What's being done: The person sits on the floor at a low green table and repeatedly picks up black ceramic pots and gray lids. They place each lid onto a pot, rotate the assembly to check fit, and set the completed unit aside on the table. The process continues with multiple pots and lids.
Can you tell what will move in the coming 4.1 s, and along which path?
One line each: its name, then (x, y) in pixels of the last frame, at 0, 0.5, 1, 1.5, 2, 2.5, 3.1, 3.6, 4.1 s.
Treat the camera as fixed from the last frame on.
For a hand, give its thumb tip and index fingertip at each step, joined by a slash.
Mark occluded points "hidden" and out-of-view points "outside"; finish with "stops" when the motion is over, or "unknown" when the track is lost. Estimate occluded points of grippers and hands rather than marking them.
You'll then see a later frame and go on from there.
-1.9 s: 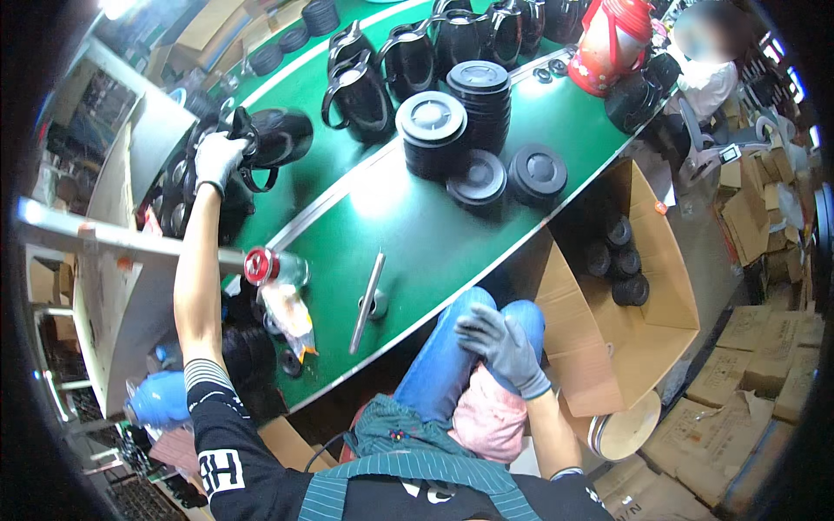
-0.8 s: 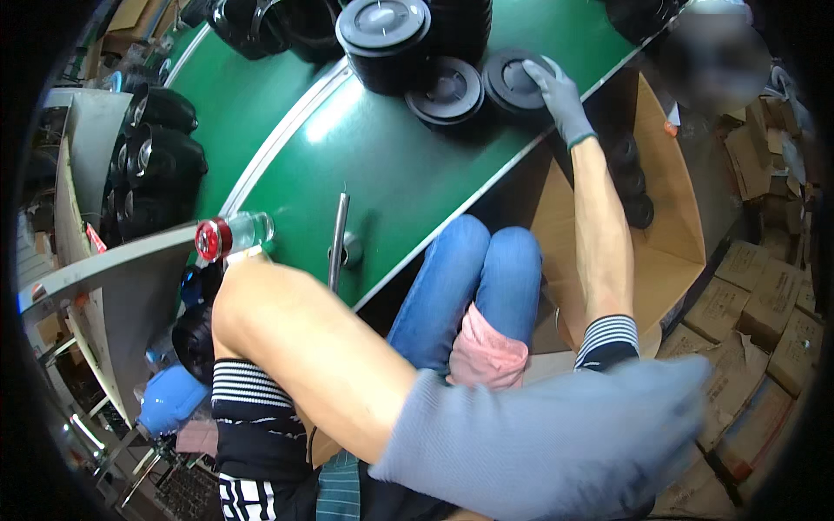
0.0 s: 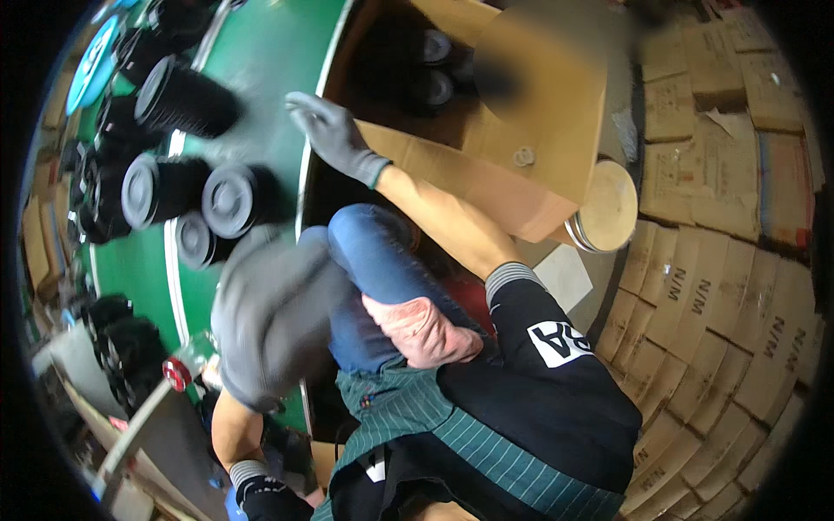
tall stack of gray lids: (433, 89) (433, 89) (427, 104) (448, 109) (330, 135) (191, 217) (206, 191) (198, 204) (207, 200)
left hand: (319, 283)/(346, 237) (414, 101)/(406, 103) (429, 105)/(409, 120) (451, 108)/(451, 115) (328, 132)/(306, 110) (164, 225)/(176, 202) (193, 217)/(175, 197) (165, 250)/(143, 231) (395, 102)/(375, 71)
right hand: (293, 114)/(290, 98) (468, 101)/(461, 113) (441, 86)/(426, 89) (442, 118)/(436, 108) (368, 92)/(343, 96) (216, 162)/(219, 158) (231, 137)/(215, 153) (231, 153)/(232, 145) (419, 97)/(423, 107)

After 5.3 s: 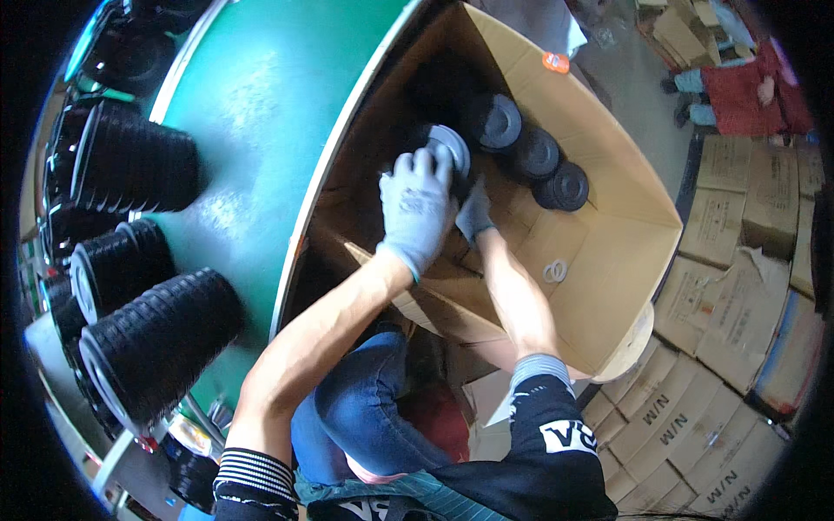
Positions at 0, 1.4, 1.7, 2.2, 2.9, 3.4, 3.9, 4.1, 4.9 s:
tall stack of gray lids: (440, 154) (142, 223) stops
black jug: hidden (63, 358) (63, 358) (67, 311) hidden outside (238, 504) (232, 498) outside
round gray lid: hidden hidden (108, 394) (108, 394) (108, 394) (108, 394) (108, 394) (109, 343) outside
left hand: (449, 199)/(445, 149) (82, 300)/(70, 257) (90, 360)/(79, 342) (67, 302)/(68, 301) (111, 462)/(104, 459) (239, 499)/(205, 481) (256, 485)/(228, 457) (257, 481)/(232, 453) (263, 509)/(244, 495)
right hand: (469, 166)/(448, 160) (278, 342)/(265, 289) (314, 439)/(301, 408) (334, 416)/(333, 380) (196, 512)/(152, 512) outside (142, 433)/(74, 402) (133, 368)/(70, 320) outside

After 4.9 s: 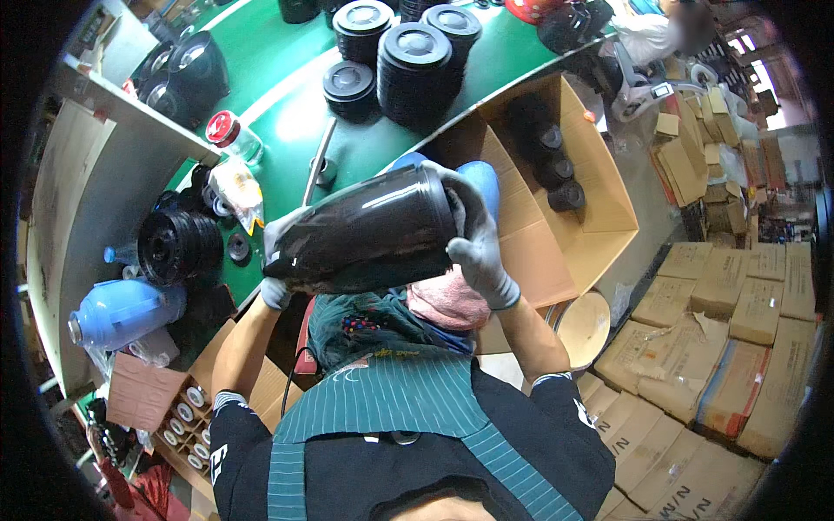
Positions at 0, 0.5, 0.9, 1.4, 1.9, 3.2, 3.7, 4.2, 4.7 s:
black jug: (365, 234) (393, 238) (410, 256) (434, 240) (417, 270) (412, 231) (386, 222) (383, 233) (376, 237)
round gray lid: (440, 208) (466, 228) (492, 271) (510, 276) (507, 291) (497, 234) (474, 220) (471, 228) (459, 233)
left hand: (331, 240)/(332, 208) (342, 232)/(341, 198) (368, 229)/(386, 201) (387, 223)/(414, 192) (368, 246)/(381, 230) (354, 216)/(361, 189) (341, 208)/(343, 172) (342, 226)/(348, 196) (343, 231)/(348, 201)
right hand: (447, 248)/(433, 167) (478, 205)/(456, 175) (501, 238)/(471, 226) (524, 268)/(526, 223) (498, 327)/(510, 238) (508, 251)/(491, 184) (488, 198)/(466, 174) (470, 227)/(455, 191) (459, 284)/(473, 191)

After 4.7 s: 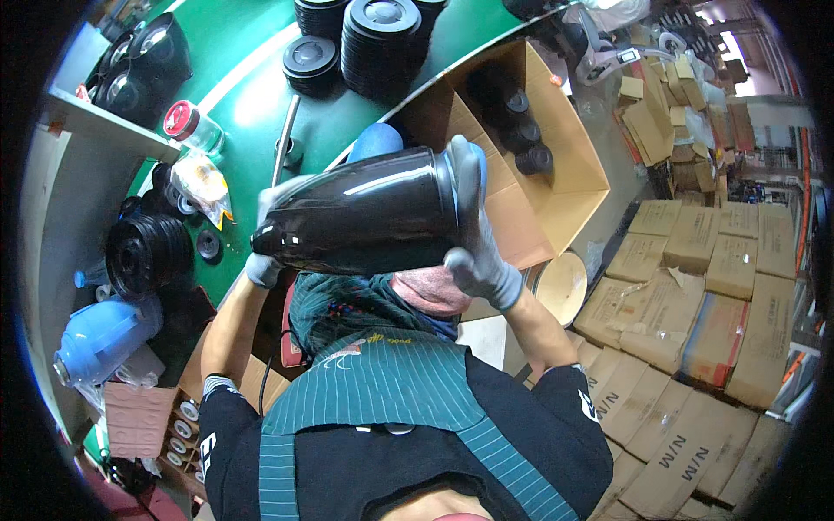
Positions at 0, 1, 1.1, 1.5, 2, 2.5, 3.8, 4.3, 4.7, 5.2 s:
black jug: (358, 214) (432, 231) (425, 232) (408, 233) (408, 233) (408, 233) (256, 38) outside stops
round gray lid: (447, 202) (476, 191) (429, 205) (409, 218) (409, 218) (409, 218) (297, 27) hidden hidden hidden
metal T-handle wrench: (285, 146) (285, 146) (285, 146) (354, 128) (443, 195) (437, 245) (282, 127) stops
black jug: (160, 51) (160, 51) (160, 51) (160, 51) (160, 51) (160, 51) (160, 51) (165, 47) (207, 34) (319, 156)
left hand: (321, 211)/(322, 179) (371, 259)/(387, 225) (339, 240)/(359, 209) (344, 161)/(343, 127) (438, 233)/(429, 156) (512, 200)/(501, 213) (259, 74)/(232, 51) (184, 28)/(176, 17) (198, 56)/(203, 31) (243, 200)/(217, 161)
right hand: (452, 255)/(459, 159) (470, 203)/(463, 168) (424, 224)/(431, 180) (489, 173)/(453, 153) (456, 160)/(427, 148) (351, 329)/(374, 312) (369, 129)/(338, 134) (330, 173)/(315, 176) (314, 133)/(311, 76) (360, 193)/(369, 158)

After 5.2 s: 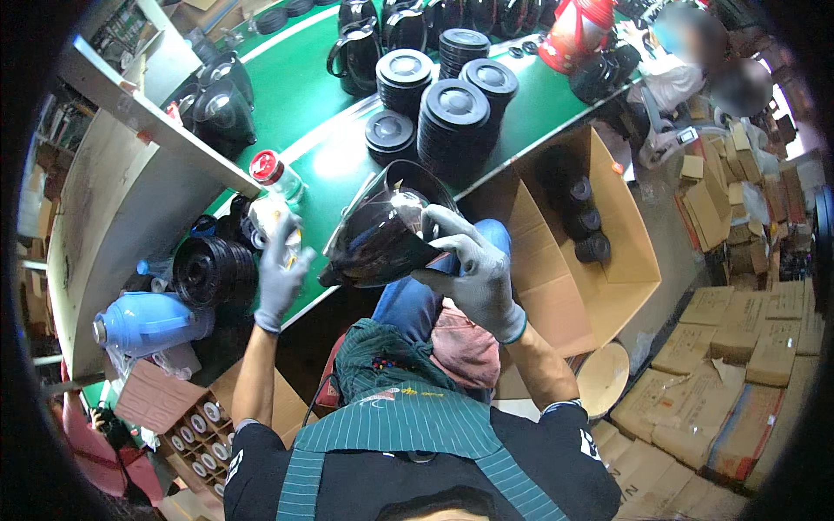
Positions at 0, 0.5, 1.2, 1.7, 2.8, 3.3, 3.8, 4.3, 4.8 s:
black jug: (387, 231) (355, 248) (388, 254) (408, 264) (417, 308) (418, 307) (425, 273) (427, 287) (445, 278)
round gray lid: (456, 103) (456, 103) (441, 244) (476, 258) (480, 311) (483, 309) (503, 267) (501, 291) (519, 275)
left hand: (313, 255)/(294, 215) (356, 255)/(352, 223) (381, 265)/(387, 233) (374, 263)/(378, 234) (420, 308)/(434, 288) (414, 311)/(426, 294) (380, 258)/(383, 240) (391, 279)/(398, 265) (391, 261)/(397, 235)
right hand: (417, 275)/(428, 248) (430, 142)/(466, 95) (426, 313)/(430, 224) (485, 281)/(487, 225) (474, 379)/(481, 283) (469, 371)/(481, 287) (517, 285)/(515, 230) (496, 330)/(505, 247) (525, 285)/(510, 240)

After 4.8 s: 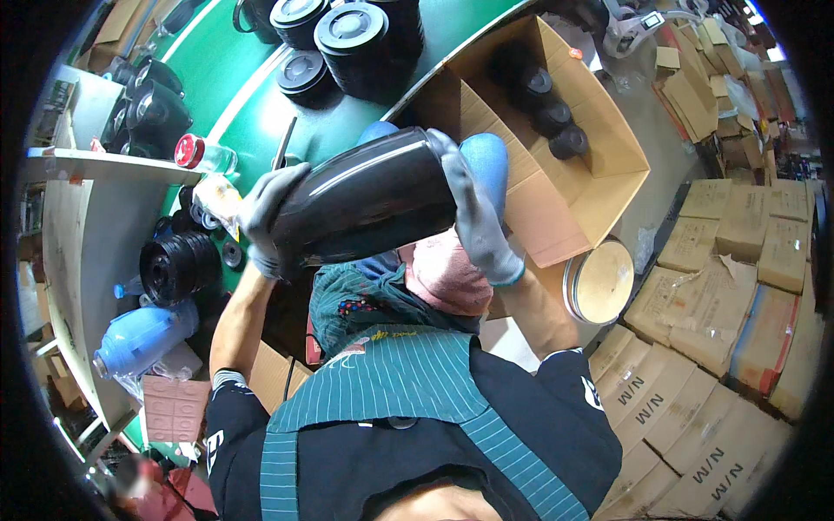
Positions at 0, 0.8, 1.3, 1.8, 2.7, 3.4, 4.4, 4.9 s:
metal T-handle wrench: (283, 147) (283, 147) (283, 147) (283, 147) (408, 194) (384, 213) (278, 171) (278, 171)
black jug: (364, 199) (330, 210) (341, 216) (421, 225) (409, 238) (409, 238) (211, 78) (241, 10)
round gray lid: (443, 175) (390, 181) (397, 193) (448, 170) (411, 226) (411, 226) (249, 41) hidden
left hand: (307, 199)/(306, 171) (304, 216)/(304, 196) (299, 217)/(311, 200) (369, 254)/(372, 217) (418, 241)/(389, 182) (361, 158)/(378, 154) (227, 118)/(191, 107) (233, 2)/outside
right hand: (447, 184)/(429, 138) (401, 224)/(396, 119) (399, 234)/(391, 138) (437, 206)/(419, 160) (409, 154)/(383, 143) (411, 264)/(412, 196) (357, 129)/(330, 136) (401, 183)/(377, 192)

